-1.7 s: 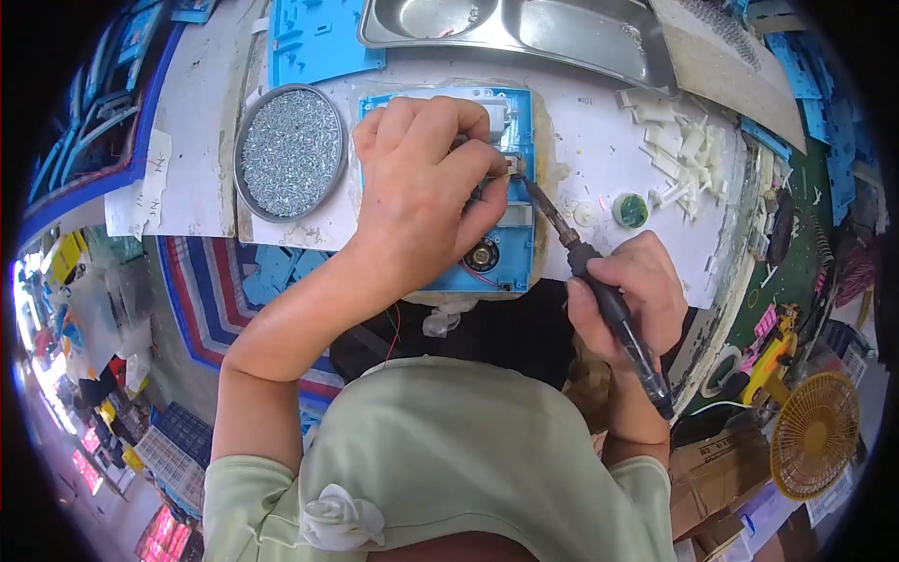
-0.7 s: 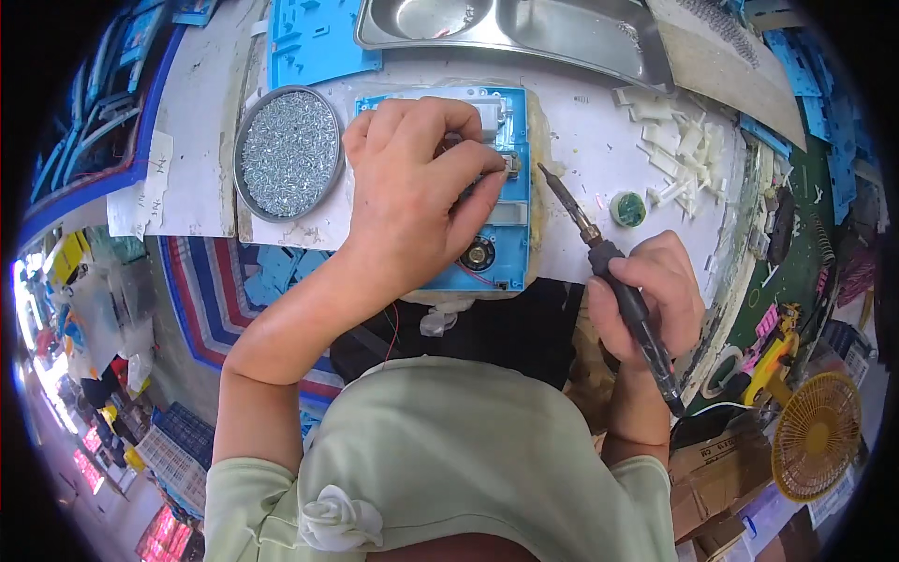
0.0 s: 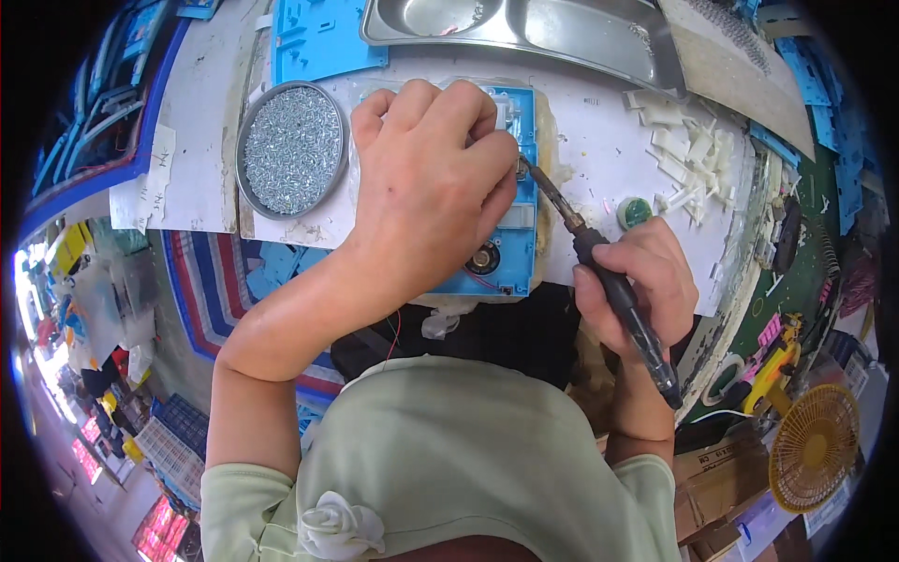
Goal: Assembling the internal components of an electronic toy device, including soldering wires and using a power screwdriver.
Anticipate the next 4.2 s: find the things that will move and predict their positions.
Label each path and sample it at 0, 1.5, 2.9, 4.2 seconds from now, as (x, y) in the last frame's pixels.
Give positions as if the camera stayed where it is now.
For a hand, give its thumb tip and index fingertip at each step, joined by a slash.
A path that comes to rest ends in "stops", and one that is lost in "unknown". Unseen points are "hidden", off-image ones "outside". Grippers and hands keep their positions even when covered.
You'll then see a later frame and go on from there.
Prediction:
black soldering iron: (604, 270) (626, 259) (506, 112) (570, 243)
red and blue wire pair: hidden (393, 149) (457, 132) (448, 141)
left hand: (492, 169)/(501, 158) (373, 181)/(371, 167) (446, 139)/(446, 124) (435, 154)/(430, 145)
right hand: (577, 258)/(604, 245) (598, 250)/(631, 232) (473, 143)/(480, 56) (546, 243)/(557, 213)

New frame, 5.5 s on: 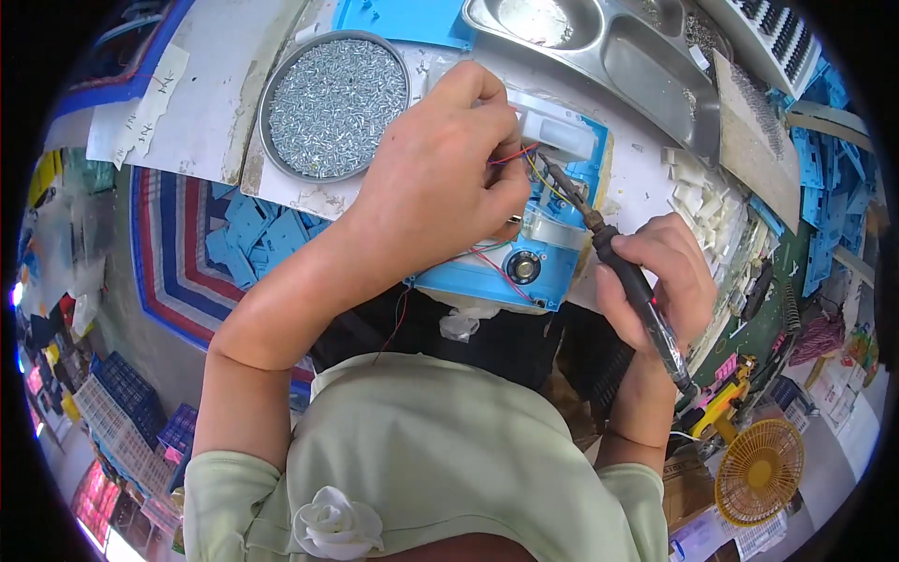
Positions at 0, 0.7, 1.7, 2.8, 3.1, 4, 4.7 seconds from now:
black soldering iron: (622, 267) (621, 257) (625, 254) (653, 282) (664, 284) (650, 304) (651, 298)
red and blue wire pair: (511, 156) (513, 157) (515, 155) (512, 153) (505, 147) (486, 131) (486, 131)
left hand: (510, 160)/(498, 152) (508, 164)/(498, 150) (506, 156)/(495, 147) (507, 154)/(493, 145) (539, 204)/(558, 196) (547, 194)/(563, 186) (546, 194)/(564, 187)
right hand: (598, 260)/(621, 237) (597, 254)/(617, 229) (599, 251)/(624, 224) (624, 280)/(660, 255) (639, 279)/(674, 257) (624, 302)/(661, 280) (629, 301)/(657, 274)

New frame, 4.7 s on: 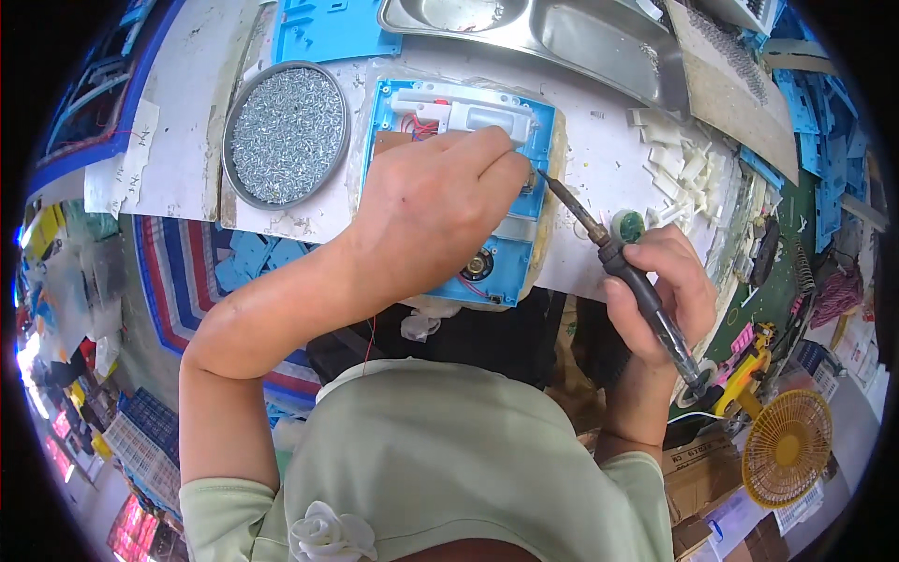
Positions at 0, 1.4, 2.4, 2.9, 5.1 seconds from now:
black soldering iron: (629, 275) (637, 275) (643, 273) (651, 278) (625, 302)
left hand: (498, 181)/(514, 171) (497, 185)/(511, 172) (431, 161)/(425, 127) (443, 204)/(452, 176) (474, 223)/(477, 215)
right hand: (607, 282)/(632, 248) (609, 276)/(643, 246) (618, 272)/(649, 245) (625, 276)/(657, 248) (600, 302)/(605, 272)

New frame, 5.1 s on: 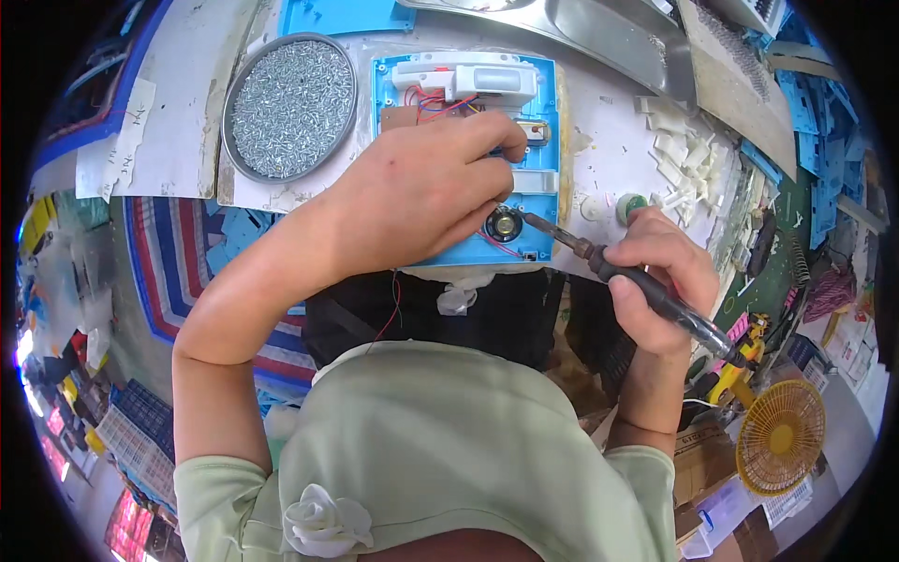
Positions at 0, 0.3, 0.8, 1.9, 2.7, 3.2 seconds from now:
black soldering iron: (635, 281) (630, 276) (627, 274) (632, 278) (665, 294) (782, 382)
left hand: (484, 199)/(489, 190) (488, 197)/(490, 187) (483, 196)/(490, 182) (483, 208)/(492, 195) (476, 211)/(491, 195) (463, 209)/(482, 195)
right hand: (610, 281)/(616, 250) (604, 279)/(609, 247) (601, 276)/(608, 246) (605, 280)/(614, 250) (645, 300)/(659, 264) (790, 379)/(792, 378)

